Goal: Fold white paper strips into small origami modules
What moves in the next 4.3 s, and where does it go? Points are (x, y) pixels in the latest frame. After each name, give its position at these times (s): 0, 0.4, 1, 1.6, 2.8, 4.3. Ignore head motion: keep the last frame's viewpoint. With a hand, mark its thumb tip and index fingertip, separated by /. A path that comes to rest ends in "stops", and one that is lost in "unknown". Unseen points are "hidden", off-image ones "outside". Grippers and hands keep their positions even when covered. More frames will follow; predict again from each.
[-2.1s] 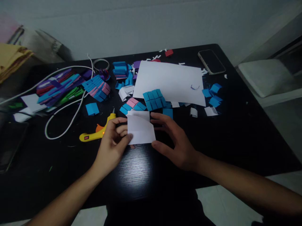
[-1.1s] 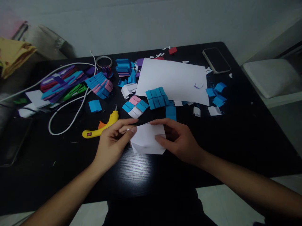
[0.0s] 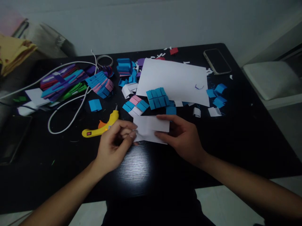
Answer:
small folded white paper: (151, 129) (153, 137) (150, 148) (152, 159) (147, 161) (143, 162)
left hand: (135, 132)/(136, 129) (139, 136)/(137, 127) (141, 137)/(139, 131) (141, 143)/(144, 139) (141, 143)/(144, 142) (143, 143)/(142, 140)
right hand: (156, 134)/(157, 118) (159, 131)/(158, 126) (153, 153)/(155, 138) (153, 137)/(146, 126) (151, 140)/(144, 132) (156, 151)/(143, 136)

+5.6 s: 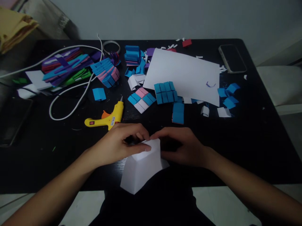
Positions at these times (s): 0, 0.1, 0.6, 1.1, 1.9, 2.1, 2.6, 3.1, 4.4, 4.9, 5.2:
small folded white paper: (143, 165) (142, 167) (143, 162) (142, 162) (139, 164) (140, 160) (145, 159) (143, 159) (143, 168) (147, 163) (147, 164)
left hand: (149, 147)/(148, 142) (149, 147)/(147, 143) (147, 145)/(151, 142) (147, 139)/(149, 138) (149, 147)/(147, 138) (146, 144)/(147, 141) (142, 140)/(146, 141) (143, 144)/(144, 147) (148, 152)/(147, 155) (143, 148)/(143, 153) (143, 148)/(143, 153)
right hand: (157, 155)/(150, 140) (155, 157)/(149, 141) (156, 152)/(153, 143) (159, 146)/(155, 145) (156, 153)/(152, 140) (156, 153)/(153, 138) (156, 151)/(153, 137) (156, 152)/(154, 137) (155, 161)/(149, 145) (156, 157)/(151, 142) (156, 156)/(150, 142)

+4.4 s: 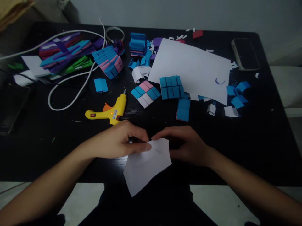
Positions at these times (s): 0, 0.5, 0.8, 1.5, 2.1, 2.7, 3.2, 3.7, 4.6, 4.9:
small folded white paper: (146, 164) (150, 159) (150, 161) (148, 161) (143, 169) (144, 174) (144, 177) (144, 171) (143, 164) (142, 165)
left hand: (151, 148)/(149, 151) (146, 144)/(145, 149) (146, 144)/(145, 149) (141, 145)/(144, 150) (153, 152)/(151, 155) (154, 154)/(150, 155) (152, 155)/(150, 156) (157, 152)/(153, 154) (156, 147)/(147, 153) (156, 147)/(148, 152)
right hand: (158, 158)/(153, 141) (159, 153)/(154, 139) (159, 153)/(154, 138) (158, 155)/(153, 141) (156, 157)/(150, 145) (156, 157)/(148, 145) (155, 158)/(145, 145) (155, 158)/(149, 143) (156, 158)/(151, 142) (155, 160)/(151, 142)

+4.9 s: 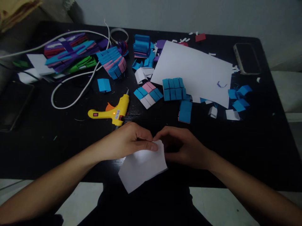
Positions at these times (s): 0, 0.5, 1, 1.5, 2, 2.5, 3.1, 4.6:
small folded white paper: (143, 165) (143, 167) (143, 170) (147, 161) (148, 157) (147, 162) (147, 167) (148, 154)
left hand: (158, 148)/(149, 153) (159, 151)/(150, 154) (157, 155)/(150, 156) (152, 148)/(150, 149) (151, 145)/(151, 146) (151, 147)/(148, 151) (158, 151)/(154, 153) (156, 135)/(155, 140)
right hand: (157, 161)/(153, 142) (157, 161)/(155, 144) (157, 163)/(155, 146) (161, 158)/(159, 142) (161, 156)/(160, 140) (162, 158)/(159, 140) (159, 158)/(154, 141) (160, 149)/(157, 131)

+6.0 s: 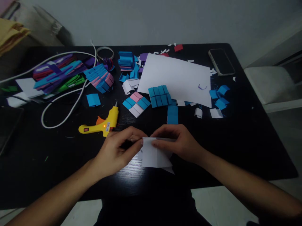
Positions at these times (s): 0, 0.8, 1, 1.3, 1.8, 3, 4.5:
small folded white paper: (155, 154) (156, 155) (156, 155) (156, 155) (155, 157) (153, 163) (149, 165)
left hand: (141, 140)/(146, 138) (146, 140)/(147, 139) (146, 140)/(148, 139) (145, 140)/(147, 140) (144, 141)/(147, 140) (143, 141)/(144, 146) (142, 136)/(140, 142)
right hand: (151, 145)/(150, 139) (151, 141)/(151, 138) (152, 140)/(151, 138) (152, 141)/(151, 139) (152, 143)/(151, 139) (152, 144)/(150, 145) (155, 151)/(146, 142)

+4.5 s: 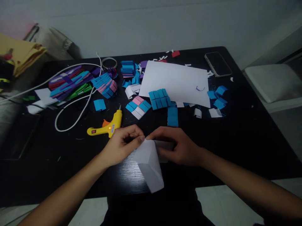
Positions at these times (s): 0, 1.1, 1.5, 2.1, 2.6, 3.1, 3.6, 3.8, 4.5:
small folded white paper: (151, 163) (150, 155) (151, 151) (148, 141) (149, 139) (151, 137) (152, 145) (156, 145) (155, 151)
left hand: (144, 136)/(142, 142) (136, 157)/(142, 147) (130, 161)/(141, 145) (140, 146)/(138, 137) (144, 139)/(139, 128) (144, 137)/(142, 134) (141, 151)/(150, 153) (133, 140)/(139, 132) (149, 155)/(144, 148)
right hand: (156, 150)/(147, 140) (159, 156)/(158, 152) (155, 154)/(160, 150) (157, 145)/(158, 136) (154, 141)/(159, 125) (158, 139)/(160, 133) (164, 144)/(157, 138) (162, 150)/(161, 144) (165, 155)/(165, 142)

